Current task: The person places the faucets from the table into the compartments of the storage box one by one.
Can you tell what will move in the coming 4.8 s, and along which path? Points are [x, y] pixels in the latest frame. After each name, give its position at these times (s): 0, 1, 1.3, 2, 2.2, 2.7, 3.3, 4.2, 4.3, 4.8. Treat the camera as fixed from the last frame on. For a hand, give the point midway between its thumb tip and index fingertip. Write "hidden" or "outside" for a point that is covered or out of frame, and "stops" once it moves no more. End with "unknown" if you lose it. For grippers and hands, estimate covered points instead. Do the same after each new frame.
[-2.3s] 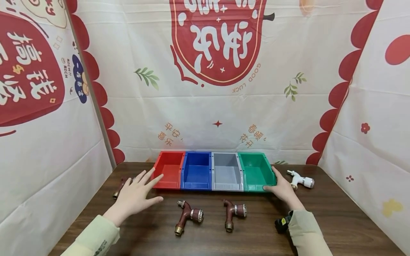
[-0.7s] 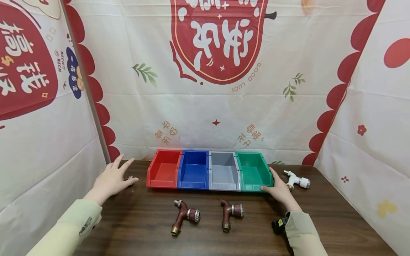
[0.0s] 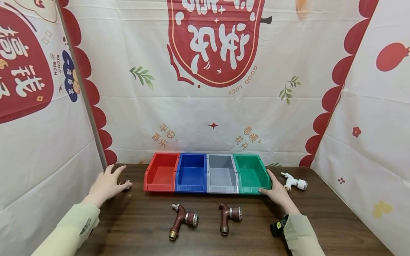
left hand: [135, 175] [136, 181] [135, 182] [136, 184] [136, 184] [136, 184] [136, 183] stops

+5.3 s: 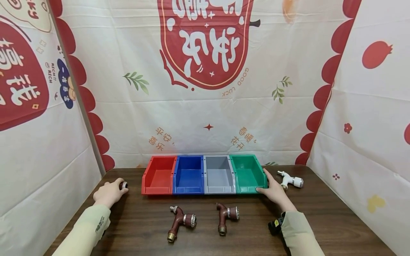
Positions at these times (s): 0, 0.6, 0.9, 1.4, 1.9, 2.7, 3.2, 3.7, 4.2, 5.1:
dark red faucet with silver trim: [123, 186] [122, 184] [121, 183] [120, 179] [121, 178] [125, 177] [127, 174] [131, 173] [132, 173] [134, 170]
left hand: [132, 185] [132, 184] [131, 183] [130, 180] [133, 180] [136, 177] [138, 175] [142, 174] [143, 174] [146, 172]

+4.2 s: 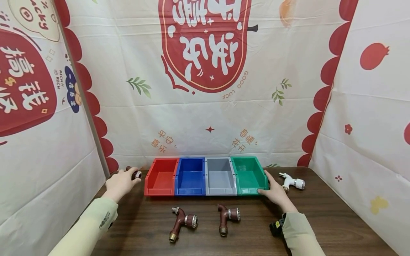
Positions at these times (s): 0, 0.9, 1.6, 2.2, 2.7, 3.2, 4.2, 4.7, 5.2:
dark red faucet with silver trim: [135, 174] [137, 171] [139, 169] [141, 169] [143, 168] [145, 168] [147, 167] [148, 166] [150, 166]
left hand: [146, 175] [148, 173] [151, 172] [152, 171] [154, 170] [156, 170] [158, 169] stops

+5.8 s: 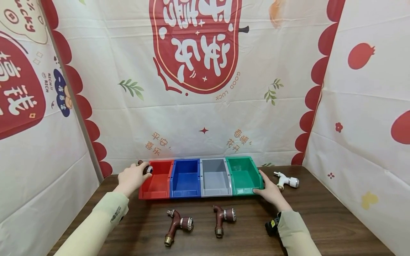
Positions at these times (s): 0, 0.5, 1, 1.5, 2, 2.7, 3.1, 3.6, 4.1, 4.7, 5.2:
dark red faucet with silver trim: [146, 169] [148, 169] [150, 168] [151, 168] [153, 167] [155, 166] [156, 167] [159, 167] [160, 167] [162, 169] [162, 170]
left hand: [157, 170] [158, 169] [160, 169] [162, 168] [163, 168] [165, 167] [167, 167] [169, 167] [170, 168] stops

